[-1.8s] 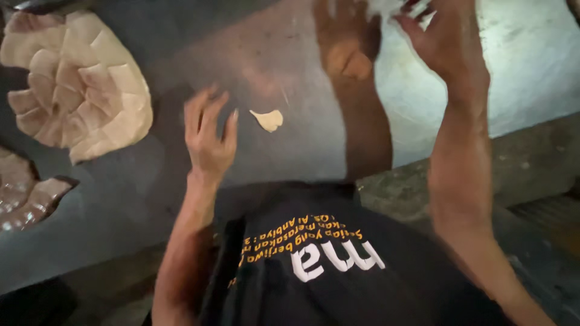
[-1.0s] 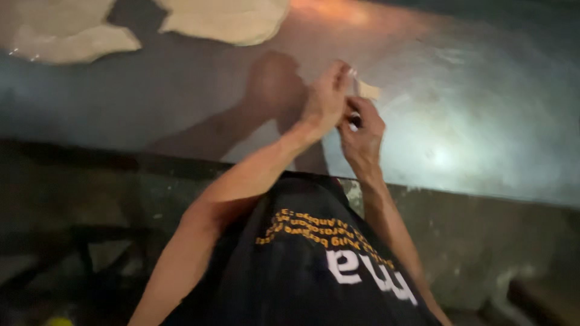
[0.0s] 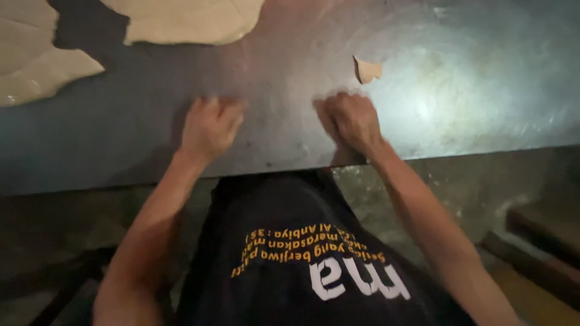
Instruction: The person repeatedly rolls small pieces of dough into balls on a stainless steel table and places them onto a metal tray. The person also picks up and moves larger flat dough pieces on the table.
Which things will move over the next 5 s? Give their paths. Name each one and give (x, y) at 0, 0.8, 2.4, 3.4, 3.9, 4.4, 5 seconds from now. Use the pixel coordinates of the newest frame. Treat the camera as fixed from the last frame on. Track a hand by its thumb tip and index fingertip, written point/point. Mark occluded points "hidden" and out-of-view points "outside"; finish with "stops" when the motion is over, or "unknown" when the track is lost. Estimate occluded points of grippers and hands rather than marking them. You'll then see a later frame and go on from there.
small irregular dough scrap: (367, 70) (367, 70) (333, 83) (319, 59) (315, 69) stops
left hand: (246, 118)/(248, 106) (248, 137)/(248, 124) (334, 80)/(331, 76) (260, 67)/(247, 49) (126, 62)/(100, 34) (286, 98)/(281, 90) (298, 75)/(299, 74)
right hand: (320, 105)/(322, 102) (311, 137)/(305, 128) unknown

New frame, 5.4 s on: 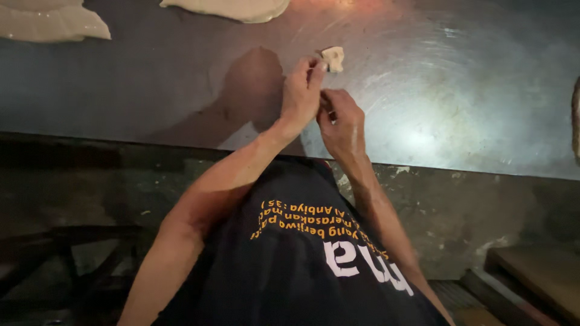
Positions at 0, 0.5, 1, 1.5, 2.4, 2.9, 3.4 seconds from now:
small dough ball: hidden hidden hidden hidden (357, 126) outside outside
small dough ball: hidden hidden hidden hidden (253, 110) outside hidden
left hand: (321, 67)/(322, 66) (271, 95)/(271, 71) (271, 97)/(273, 87) (297, 94)/(302, 81) (265, 111)/(262, 93) (324, 76)/(312, 40) (275, 112)/(258, 89)
right hand: (320, 109)/(319, 93) (354, 124)/(361, 121) (362, 99)/(365, 98) (360, 84)/(359, 81) (360, 125)/(364, 109) outside outside

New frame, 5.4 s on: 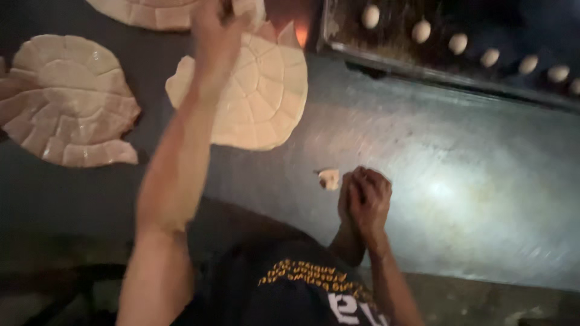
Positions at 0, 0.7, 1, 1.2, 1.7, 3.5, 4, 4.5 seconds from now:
small dough ball: hidden hidden (308, 232) (360, 233) hidden (365, 168) (475, 125) outside
left hand: (256, 28)/(247, 19) (312, 170)/(312, 168) (305, 176)/(301, 173) (272, 197)/(274, 184) (273, 201)/(276, 192) (381, 196)/(382, 166) (276, 201)/(261, 181) (288, 196)/(271, 175)
right hand: (354, 182)/(358, 171) (312, 200)/(314, 189) (309, 242)/(306, 232) (346, 234)/(352, 230) (355, 204)/(358, 206) (387, 189)/(389, 176) unknown

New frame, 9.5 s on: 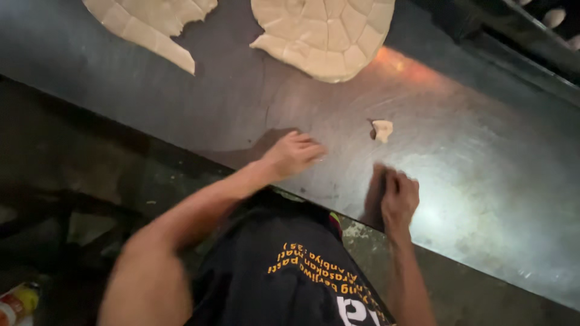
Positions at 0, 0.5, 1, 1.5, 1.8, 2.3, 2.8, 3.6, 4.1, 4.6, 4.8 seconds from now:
large flat scored dough sheet: (322, 32) (322, 32) (322, 32) (322, 32) (322, 32) (325, 34) (371, 75) (505, 206) stops
small dough ball: hidden hidden (490, 100) outside outside outside hidden hidden hidden hidden hidden
small dough ball: hidden hidden hidden hidden hidden hidden hidden hidden (423, 168) (392, 147) (374, 167)
left hand: (320, 153)/(324, 144) (301, 156)/(307, 148) (453, 33)/(453, 22) unknown
right hand: (396, 171)/(399, 170) (386, 187)/(390, 184) (490, 105)/(501, 96) outside (357, 49)/(360, 8) outside (401, 90)/(413, 76) (412, 241)/(422, 233) (439, 164)/(449, 153) (397, 173)/(416, 152) (380, 163)/(392, 148)

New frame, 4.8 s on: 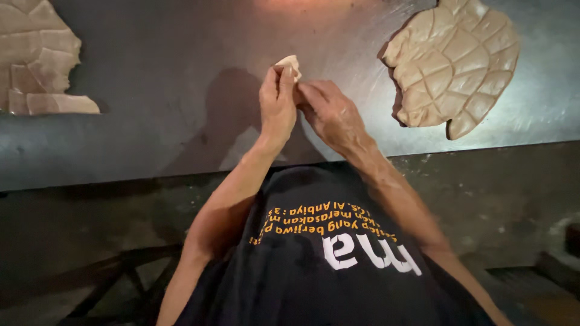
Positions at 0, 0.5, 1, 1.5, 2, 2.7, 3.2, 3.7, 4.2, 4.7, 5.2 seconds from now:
small dough ball: (302, 111) (295, 169) hidden hidden hidden (369, 87) hidden hidden hidden hidden hidden
small torn dough piece: hidden hidden hidden hidden hidden hidden hidden hidden (403, 116) (311, 143) (262, 97)
left hand: (289, 70)/(295, 71) (275, 105)/(268, 98) (262, 133)/(265, 122) (251, 137)/(252, 127) (225, 101)/(223, 93) (215, 83)/(210, 77) unknown
right hand: (303, 105)/(301, 85) (305, 164)/(302, 161) (300, 120)/(298, 118) (315, 131)/(312, 126) (323, 106)/(324, 104) (366, 88)/(368, 81) unknown

